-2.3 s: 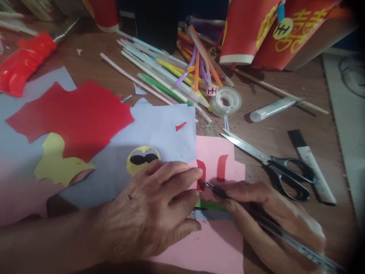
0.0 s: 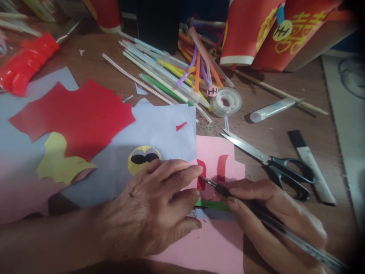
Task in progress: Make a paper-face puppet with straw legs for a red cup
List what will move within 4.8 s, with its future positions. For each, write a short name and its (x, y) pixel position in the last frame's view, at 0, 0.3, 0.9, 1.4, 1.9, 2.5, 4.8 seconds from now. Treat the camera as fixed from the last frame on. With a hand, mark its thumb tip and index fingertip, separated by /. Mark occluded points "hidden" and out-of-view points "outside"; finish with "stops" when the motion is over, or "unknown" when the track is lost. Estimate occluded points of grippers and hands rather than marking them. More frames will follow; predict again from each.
black gel pen: (267, 218) (267, 218) (268, 221) (270, 221) (274, 219) (276, 211) (268, 210)
left hand: (193, 212)/(197, 197) (194, 213)/(197, 196) (194, 212)/(197, 197) (193, 211)/(198, 197) (194, 213)/(197, 196) (190, 211)/(199, 198) (199, 222)/(196, 203)
right hand: (231, 197)/(231, 196) (230, 197)/(229, 195) (229, 197)/(229, 196) (231, 196)/(230, 195) (239, 194)/(237, 191) (242, 201)/(248, 187) (242, 204)/(247, 192)

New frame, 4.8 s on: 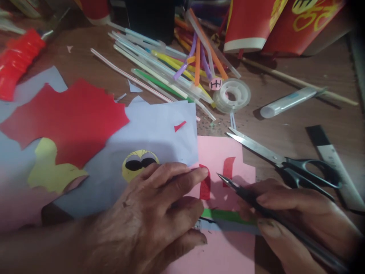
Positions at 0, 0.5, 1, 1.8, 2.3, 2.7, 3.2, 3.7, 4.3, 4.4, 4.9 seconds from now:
black gel pen: (285, 228) (283, 229) (281, 229) (269, 236) (267, 234) (266, 234) (269, 234) (271, 235) (273, 230) (271, 229) (270, 232)
left hand: (201, 239)/(198, 215) (191, 224)/(206, 208) (195, 232)/(202, 211) (191, 225)/(204, 208) (192, 227)/(203, 210) (194, 227)/(203, 207) (193, 226)/(202, 208) (192, 225)/(203, 208) (194, 228)/(203, 208) (194, 229)/(201, 209) (194, 230)/(201, 211)

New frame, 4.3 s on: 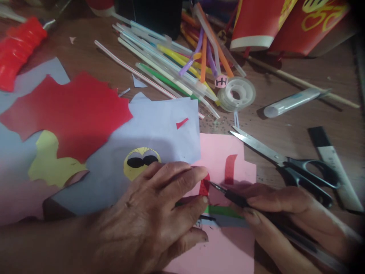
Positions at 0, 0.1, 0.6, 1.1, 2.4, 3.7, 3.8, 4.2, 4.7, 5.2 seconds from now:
black gel pen: (276, 226) (274, 225) (273, 228) (274, 226) (284, 226) (277, 222) (278, 222) (280, 223) (288, 220) (279, 223)
right hand: (243, 209)/(250, 205) (241, 209)/(247, 206) (240, 207)/(241, 203) (240, 208)/(244, 204) (246, 202)/(248, 200) (242, 199)/(243, 198) (239, 200)/(243, 200) (243, 202)/(245, 201) (248, 198)/(253, 195) (244, 200)/(242, 198)

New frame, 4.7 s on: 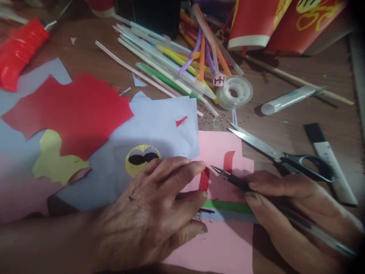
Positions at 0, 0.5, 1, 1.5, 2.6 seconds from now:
black gel pen: (283, 211) (274, 213) (272, 213) (273, 212) (288, 214)
right hand: (245, 191)/(249, 188) (241, 193)/(239, 192) (236, 194)/(237, 193) (237, 195)/(237, 190) (252, 203)/(259, 195)

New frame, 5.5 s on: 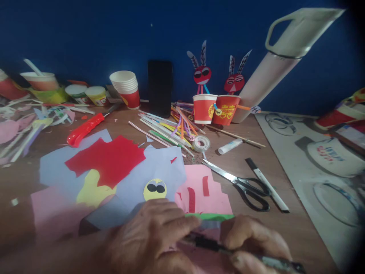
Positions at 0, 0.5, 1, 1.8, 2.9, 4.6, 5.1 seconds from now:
black gel pen: (242, 254) (238, 172) (236, 175) (232, 175) stops
red paper ear strip with pen marks: (192, 199) (192, 199) (192, 199) (203, 194) (198, 196) (190, 193) (190, 193)
left hand: (199, 267)/(201, 228) (176, 187)/(181, 193) (191, 187)/(191, 192) (197, 187)/(197, 191) (148, 197)/(153, 195) (154, 188)/(151, 180) (142, 198)/(148, 188)
right hand: (238, 256)/(235, 259) (259, 186)/(235, 172) (255, 196)/(234, 188) (219, 208)/(215, 209) (202, 199)/(207, 209) (189, 252)/(209, 269) unknown

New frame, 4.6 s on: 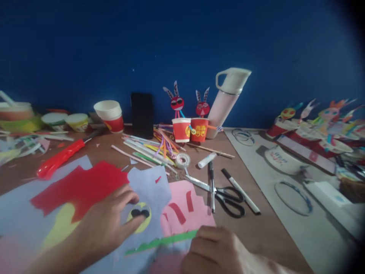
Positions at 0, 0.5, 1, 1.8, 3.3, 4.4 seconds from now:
round yellow paper face: (139, 217) (136, 219) (152, 203) (197, 177) hidden (165, 225)
left hand: (138, 213)/(135, 205) (125, 228)/(132, 215) (131, 228)/(130, 223) (137, 212)/(129, 227) (125, 230)/(134, 222) (135, 166)/(130, 167)

